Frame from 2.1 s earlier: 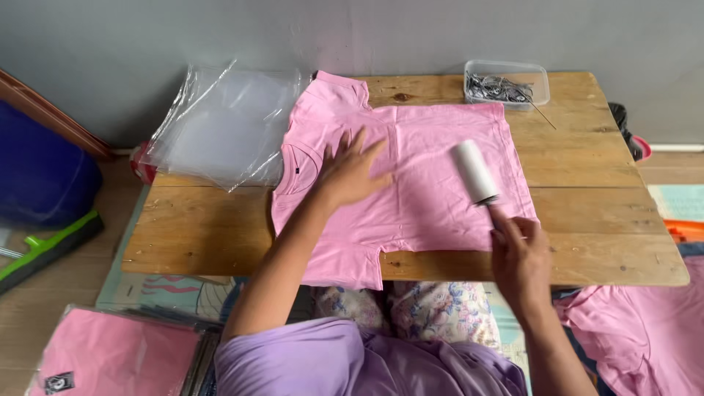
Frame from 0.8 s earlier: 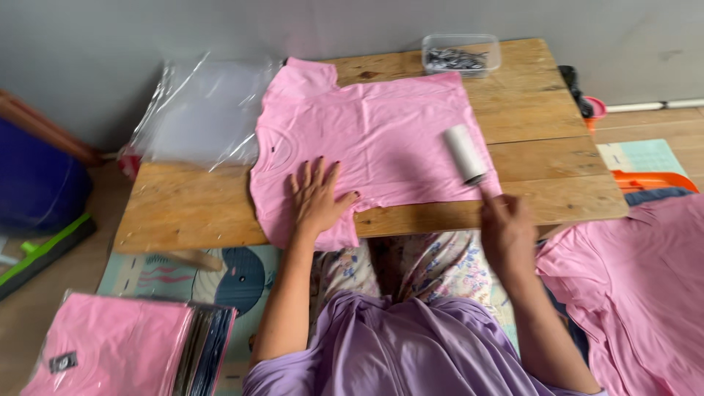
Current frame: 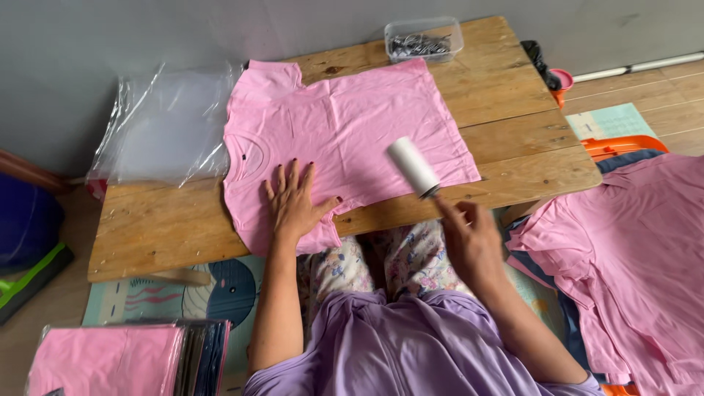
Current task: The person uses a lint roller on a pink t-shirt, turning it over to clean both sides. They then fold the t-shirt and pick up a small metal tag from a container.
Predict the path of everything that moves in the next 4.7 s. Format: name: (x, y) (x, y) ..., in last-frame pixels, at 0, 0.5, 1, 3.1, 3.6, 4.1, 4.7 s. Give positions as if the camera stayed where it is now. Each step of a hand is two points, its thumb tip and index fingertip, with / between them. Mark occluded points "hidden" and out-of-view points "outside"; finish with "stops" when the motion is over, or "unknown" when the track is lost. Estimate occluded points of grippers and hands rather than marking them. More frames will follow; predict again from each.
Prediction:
white lint roller: (418, 174) (444, 160) (391, 184) hidden hidden (377, 70) (326, 65)
pink t-shirt with chest pocket: (341, 145) (341, 145) (341, 145) (341, 145) (378, 162) stops
left hand: (338, 200)/(311, 166) (343, 210)/(312, 168) (316, 182)/(304, 157) (348, 195)/(325, 164) (370, 182)/(336, 124) (306, 139)/(286, 120) (322, 162)/(298, 150)
right hand: (446, 220)/(437, 200) (464, 204)/(459, 182) (421, 226)/(412, 209) unknown

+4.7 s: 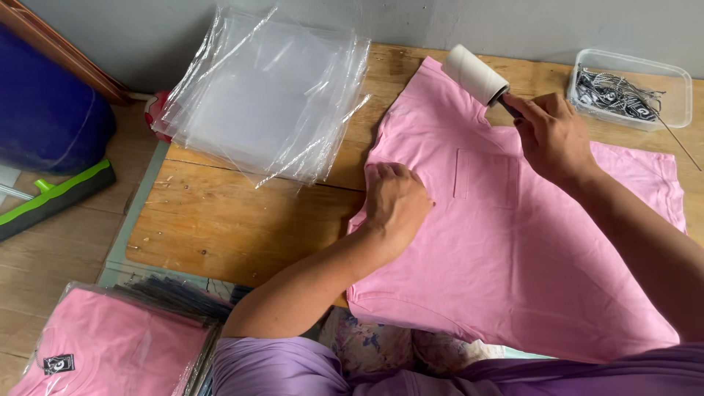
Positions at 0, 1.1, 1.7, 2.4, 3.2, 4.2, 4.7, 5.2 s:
white lint roller: (484, 82) (419, 112) (445, 79) (439, 92) (416, 105) (462, 68) (455, 125) (436, 167)
left hand: (429, 203)/(404, 178) (397, 176)/(375, 170) (398, 180)/(374, 168) (398, 185)/(378, 163) (383, 183)/(362, 172) (401, 188)/(392, 167) (373, 159)/(374, 146) (373, 149)/(380, 147)
right hand: (517, 124)/(505, 104) (466, 140)/(449, 124) (481, 117)/(466, 96) (483, 121)/(470, 104) (463, 134)/(446, 117) (497, 98)/(486, 78) (506, 154)/(495, 141) (485, 196)/(470, 179)

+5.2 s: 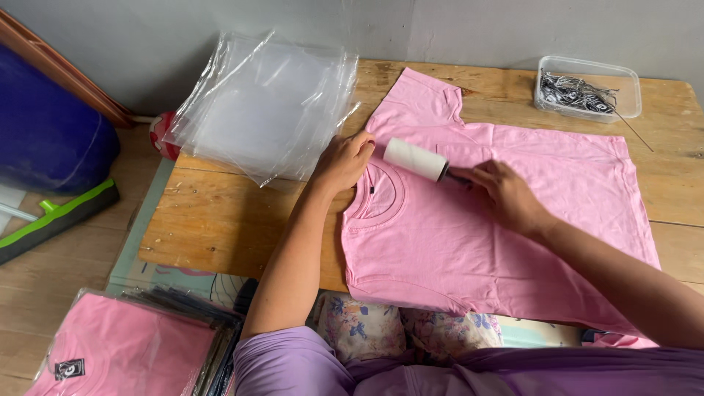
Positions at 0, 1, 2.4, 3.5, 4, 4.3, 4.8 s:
white lint roller: (425, 164) (408, 170) (373, 109) hidden (417, 206) (403, 209) (400, 219)
left hand: (368, 148)/(374, 148) (343, 114)/(362, 114) (308, 109)/(300, 107) (346, 109)/(352, 104) (368, 120)/(375, 119) (360, 114)/(375, 115) (344, 112)/(371, 110)
right hand: (470, 187)/(455, 172) (458, 193)/(441, 172) (418, 139)/(404, 120) unknown

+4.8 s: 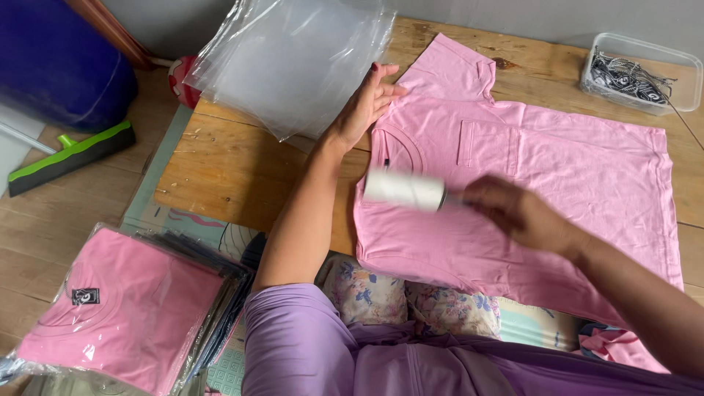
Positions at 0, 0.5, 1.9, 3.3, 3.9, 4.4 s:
white lint roller: (417, 191) (444, 119) (452, 264) (505, 132) (500, 116) (481, 238)
left hand: (373, 71)/(399, 74) (359, 67)/(389, 71) (433, 142)/(425, 103) (434, 234)/(414, 175) (435, 238)/(415, 178) (417, 211)/(410, 169)
right hand: (479, 218)/(448, 200) (490, 153)/(475, 131) (513, 278)/(501, 258) (544, 165)/(534, 146) (536, 149)/(526, 132) (528, 281)/(515, 261)

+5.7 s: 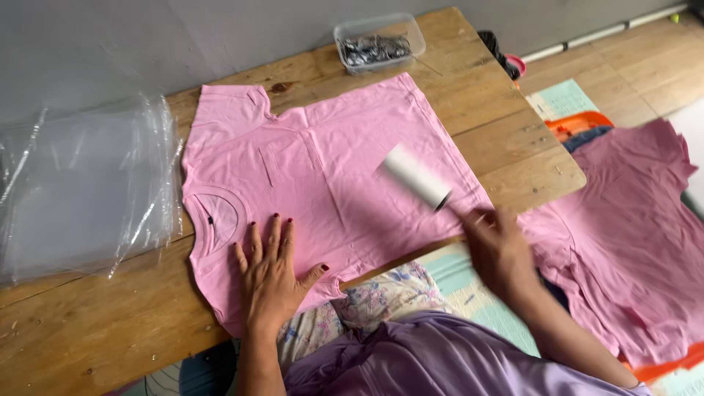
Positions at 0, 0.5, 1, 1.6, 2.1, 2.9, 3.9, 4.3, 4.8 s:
white lint roller: (425, 184) (469, 158) (478, 155) (455, 149) (488, 180) (390, 176) (307, 208) (262, 151) (228, 110)
left hand: (326, 268)/(288, 218) (322, 273)/(291, 219) (323, 266)/(294, 217) (315, 252)/(294, 213) (360, 264)/(324, 216) (334, 246)/(298, 206) (348, 276)/(307, 234) (348, 277)/(309, 235) (338, 269)/(310, 227)
right hand: (471, 222)/(454, 202) (499, 207)/(488, 187) (502, 205)/(492, 187) (484, 196)/(472, 177) (517, 229)/(504, 208) (438, 202)/(422, 181) (361, 204)/(338, 196) (315, 154)/(293, 145) (288, 124)/(266, 115)

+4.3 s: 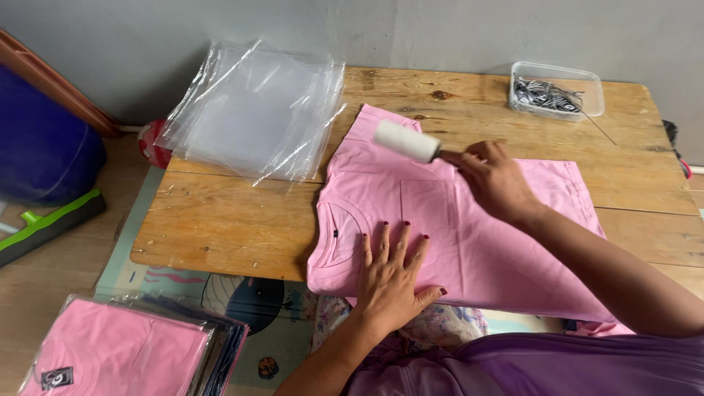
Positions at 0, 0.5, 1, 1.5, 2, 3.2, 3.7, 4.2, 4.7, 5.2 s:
white lint roller: (416, 145) (408, 100) (482, 153) (427, 149) (387, 131) (418, 139) (459, 138) (520, 144) (592, 161) (597, 193)
left hand: (444, 289)/(427, 234) (439, 277)/(426, 228) (412, 205)/(381, 153) (429, 284)/(411, 231) (427, 289)/(408, 230) (408, 250)/(390, 201) (410, 216)/(383, 174) (444, 222)/(424, 172) (455, 227)/(446, 181) (477, 214)/(465, 170)
right hand: (460, 168)/(446, 152) (448, 133)/(436, 117) (518, 181)/(507, 166) (466, 174)/(454, 161) (425, 153)/(412, 141) (462, 167)/(453, 154) (496, 167)/(486, 152) (549, 183)/(540, 164) (615, 205)/(610, 187) (627, 247)/(624, 224)

